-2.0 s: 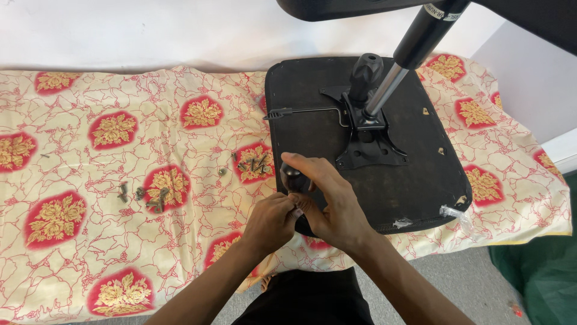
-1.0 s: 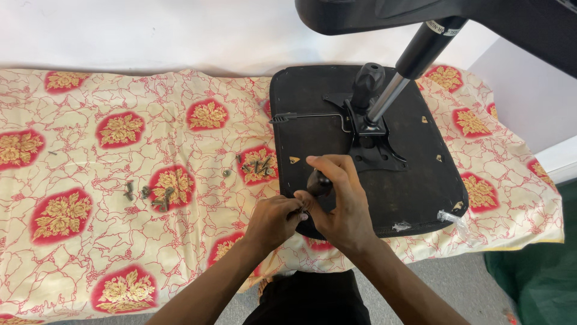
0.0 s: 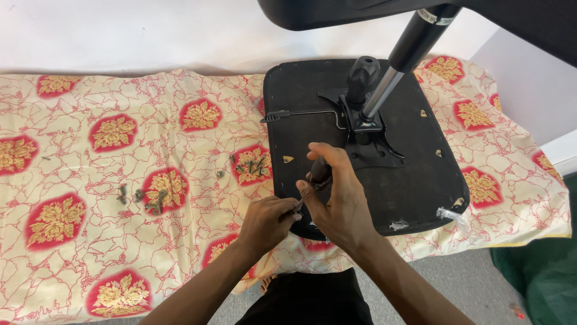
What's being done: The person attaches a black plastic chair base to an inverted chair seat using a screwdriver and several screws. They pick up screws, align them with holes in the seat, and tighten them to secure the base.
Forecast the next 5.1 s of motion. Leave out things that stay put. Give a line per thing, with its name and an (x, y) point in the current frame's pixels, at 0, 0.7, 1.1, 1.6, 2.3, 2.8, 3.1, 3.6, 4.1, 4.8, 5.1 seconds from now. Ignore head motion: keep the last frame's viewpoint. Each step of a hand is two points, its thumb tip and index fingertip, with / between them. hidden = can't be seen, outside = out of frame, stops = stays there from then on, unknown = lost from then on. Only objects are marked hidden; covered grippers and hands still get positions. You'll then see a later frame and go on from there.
black-handled screwdriver: (316, 176) (313, 173) (317, 176) (309, 173) (305, 172) (307, 171) (311, 176) (313, 178) (311, 179) stops
left hand: (298, 217)/(298, 205) (300, 211)/(298, 203) (305, 221)/(297, 206) (299, 229)/(293, 205) (302, 222)/(298, 204) (299, 225)/(298, 214) stops
right hand: (297, 182)/(311, 143) (306, 184)/(312, 145) (301, 187)/(315, 153) (296, 183)/(316, 146) (294, 186)/(301, 149) (294, 183)/(302, 144) (290, 189)/(303, 146) (299, 189)/(310, 155) (291, 191)/(308, 153) (292, 189)/(298, 157) (297, 191)/(307, 151)

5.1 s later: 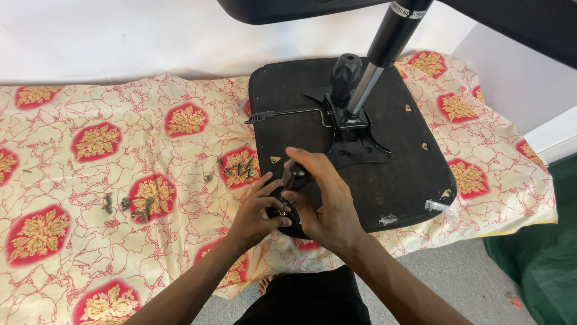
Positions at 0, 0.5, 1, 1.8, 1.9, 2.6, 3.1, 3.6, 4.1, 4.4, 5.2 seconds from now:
black-handled screwdriver: (293, 178) (287, 179) (284, 175) (297, 175) (297, 177) (295, 175) (294, 172) (299, 171) (303, 184) (304, 181) (289, 180)
left hand: (288, 227)/(285, 214) (288, 225)/(285, 213) (289, 225)/(286, 213) (289, 227)/(286, 214) (289, 227)/(286, 213) (288, 225)/(286, 213) (294, 217)/(284, 200) (293, 203)/(289, 201) (300, 203)/(300, 198) (306, 207)/(299, 195) (300, 191)/(297, 184)
right hand: (283, 191)/(291, 150) (279, 191)/(282, 154) (279, 189)/(280, 151) (277, 184)/(294, 146) (276, 191)/(293, 151) (278, 187)/(292, 148) (274, 186)/(296, 150) (287, 184)/(292, 144) (279, 195)/(287, 154) (283, 187)/(290, 159) (276, 202)/(274, 156)

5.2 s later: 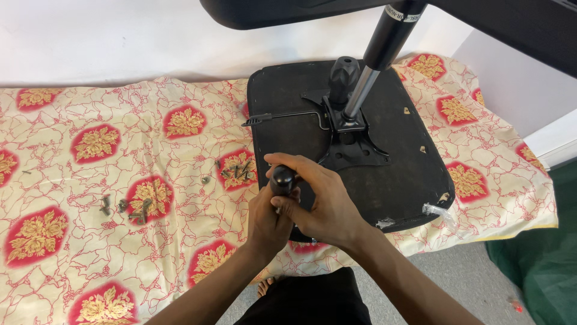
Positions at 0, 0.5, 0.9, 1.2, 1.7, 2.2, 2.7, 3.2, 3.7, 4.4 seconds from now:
black-handled screwdriver: (282, 183) (290, 171) (292, 172) (284, 175) (274, 172) (277, 185) (289, 182) (286, 181) stops
left hand: (296, 194)/(293, 186) (290, 193)/(285, 181) (289, 197)/(279, 182) (285, 196)/(284, 181) (283, 197)/(279, 189) (290, 205)/(284, 201) (288, 205)/(283, 194) (291, 202)/(282, 194) (288, 203)/(279, 190) (290, 206)/(284, 200)
right hand: (269, 205)/(267, 159) (272, 189)/(284, 148) (272, 187)/(284, 148) (278, 189)/(275, 150) (277, 191)/(274, 146) (270, 208)/(275, 165) (269, 206)/(280, 168) (269, 200)/(287, 168) (271, 195)/(287, 166) (270, 200)/(283, 160)

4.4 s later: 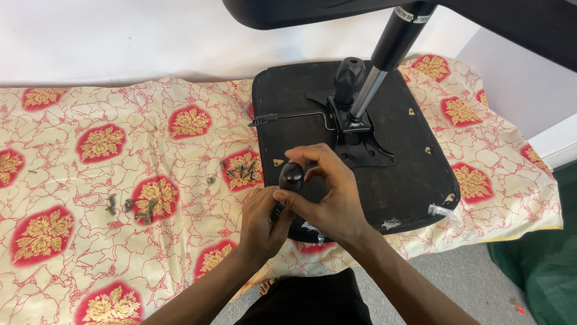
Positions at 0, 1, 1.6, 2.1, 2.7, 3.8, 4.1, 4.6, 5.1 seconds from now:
left hand: (295, 204)/(289, 198) (299, 207)/(292, 196) (296, 202)/(291, 198) (298, 201)/(293, 196) (297, 200)/(293, 188) (289, 219)/(283, 212) (287, 218)/(283, 211) (303, 212)/(285, 184) (304, 194)/(296, 188)

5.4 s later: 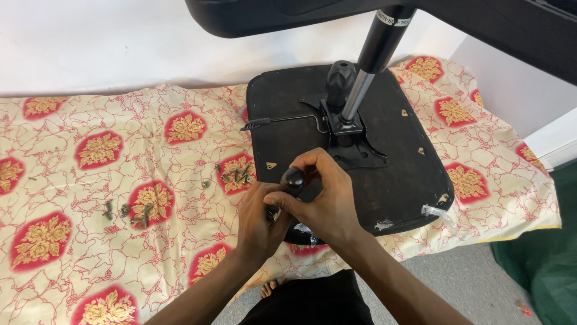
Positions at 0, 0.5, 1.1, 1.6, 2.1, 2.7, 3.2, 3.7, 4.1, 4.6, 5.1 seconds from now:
black-handled screwdriver: (291, 182) (281, 181) (278, 182) (278, 184) (281, 183) (288, 183) (284, 183) (280, 182) (282, 178) (286, 179) (289, 179)
right hand: (266, 200)/(291, 170) (267, 200)/(282, 168) (259, 199)/(278, 170) (259, 198)/(280, 172) (260, 195)/(281, 171) (263, 197)/(282, 171) (269, 200)/(284, 170) (269, 202)/(283, 170) (273, 198)/(281, 163) (271, 196)/(294, 166) (274, 194)/(297, 169)

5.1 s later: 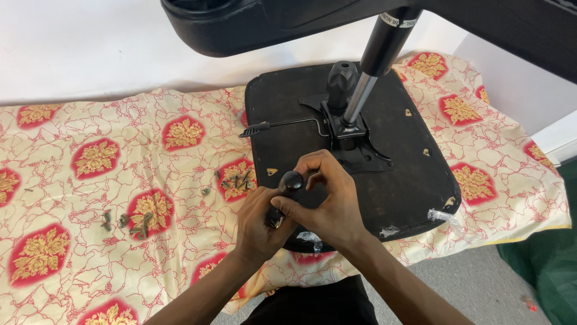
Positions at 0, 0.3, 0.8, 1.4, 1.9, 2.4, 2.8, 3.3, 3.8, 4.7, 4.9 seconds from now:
black-handled screwdriver: (290, 186) (292, 188) (298, 192) (291, 192) (280, 192) (284, 192) (289, 192) (287, 192) (290, 192) (298, 194) (298, 194)
right hand: (275, 202)/(298, 175) (280, 210)/(288, 172) (277, 211)/(305, 181) (268, 216)/(292, 181) (273, 215)/(284, 182) (268, 215)/(282, 179) (267, 213)/(287, 184) (274, 212)/(288, 184) (277, 211)/(291, 178) (277, 209)/(301, 180) (278, 216)/(295, 178)

